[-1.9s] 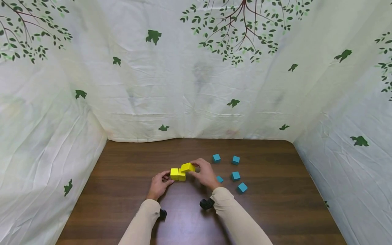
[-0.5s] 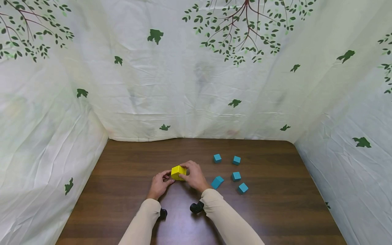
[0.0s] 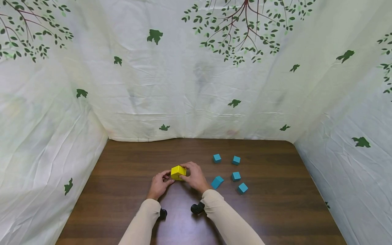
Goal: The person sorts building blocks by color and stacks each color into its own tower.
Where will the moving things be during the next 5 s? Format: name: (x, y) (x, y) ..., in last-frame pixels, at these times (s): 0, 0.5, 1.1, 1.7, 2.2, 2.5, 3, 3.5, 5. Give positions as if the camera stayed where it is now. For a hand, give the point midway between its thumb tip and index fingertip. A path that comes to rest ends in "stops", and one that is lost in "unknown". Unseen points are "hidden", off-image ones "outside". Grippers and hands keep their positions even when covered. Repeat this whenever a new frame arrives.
blue cube block: (217, 158) (217, 158) (217, 158) (217, 158) (217, 158) (217, 158) (217, 157) (215, 158) (203, 176)
left hand: (168, 176) (167, 176) (158, 172) (167, 153) (201, 155) (209, 155) (209, 156) (209, 158) (196, 177)
right hand: (175, 170) (176, 171) (188, 169) (208, 165) (215, 162) (215, 159) (214, 157) (213, 158) (199, 176)

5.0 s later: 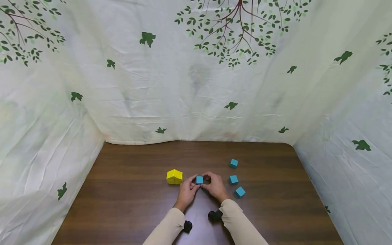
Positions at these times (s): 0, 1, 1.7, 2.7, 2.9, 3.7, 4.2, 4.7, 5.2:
blue cube block: (200, 180) (200, 180) (200, 180) (200, 180) (200, 180) (200, 180) (199, 183) (197, 188) (195, 191)
blue cube block: (233, 180) (233, 180) (233, 180) (233, 179) (233, 179) (234, 180) (232, 179) (227, 181) (214, 188)
left hand: (193, 180) (193, 180) (193, 180) (193, 180) (194, 180) (193, 181) (193, 184) (190, 188) (188, 192)
right hand: (195, 180) (197, 180) (209, 176) (227, 179) (227, 179) (228, 178) (227, 179) (222, 181) (208, 187)

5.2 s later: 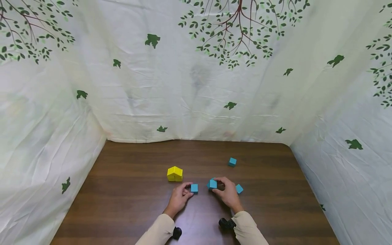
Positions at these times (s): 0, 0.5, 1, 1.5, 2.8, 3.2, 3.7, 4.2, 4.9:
blue cube block: (213, 184) (204, 191) stops
blue cube block: (239, 189) (239, 189) (239, 189) (239, 189) (239, 189) (237, 190) (238, 189) (238, 190) (224, 188)
right hand: (207, 184) (199, 191) (197, 191) (196, 191) (234, 187) (231, 190) (232, 190) (232, 190) (219, 188)

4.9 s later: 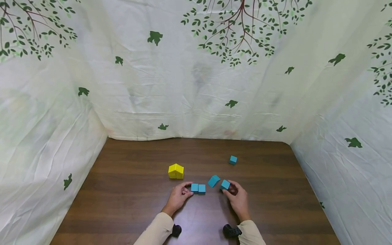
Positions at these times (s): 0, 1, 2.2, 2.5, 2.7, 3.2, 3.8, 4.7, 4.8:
blue cube block: (225, 185) (198, 183) (195, 184) stops
right hand: (220, 185) (193, 184) (191, 184) (205, 180) (219, 175) (231, 166) (228, 161) (227, 165) (227, 166)

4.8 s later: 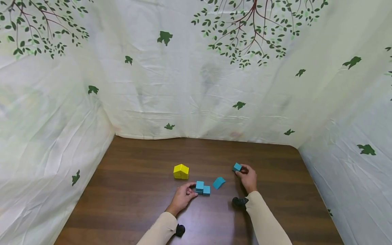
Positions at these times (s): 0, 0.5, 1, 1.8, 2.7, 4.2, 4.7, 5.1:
blue cube block: (237, 167) (235, 176) (225, 185) (211, 188) (207, 187) stops
right hand: (232, 168) (231, 176) (220, 186) (206, 188) (203, 187) (214, 181) stops

